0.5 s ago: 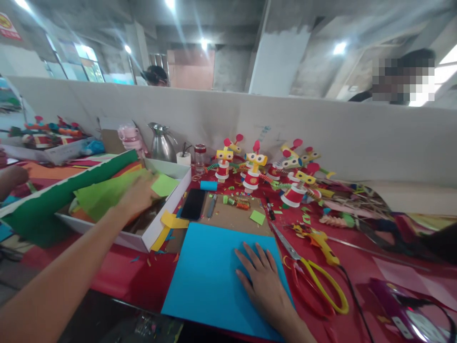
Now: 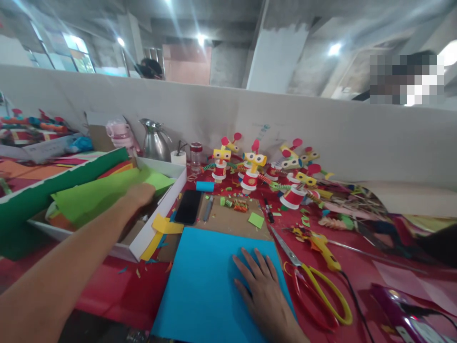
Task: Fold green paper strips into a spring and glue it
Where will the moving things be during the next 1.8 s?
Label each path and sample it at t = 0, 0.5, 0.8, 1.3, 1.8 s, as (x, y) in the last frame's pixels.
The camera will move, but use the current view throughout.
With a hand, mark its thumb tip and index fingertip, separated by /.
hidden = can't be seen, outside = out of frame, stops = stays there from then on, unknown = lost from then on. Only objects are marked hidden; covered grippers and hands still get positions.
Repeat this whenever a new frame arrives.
light green paper sheet: (111, 192) (129, 175) (184, 284) (229, 335) (226, 330)
left hand: (152, 192)/(149, 197) (129, 178)/(139, 171) outside outside (228, 311)/(234, 282)

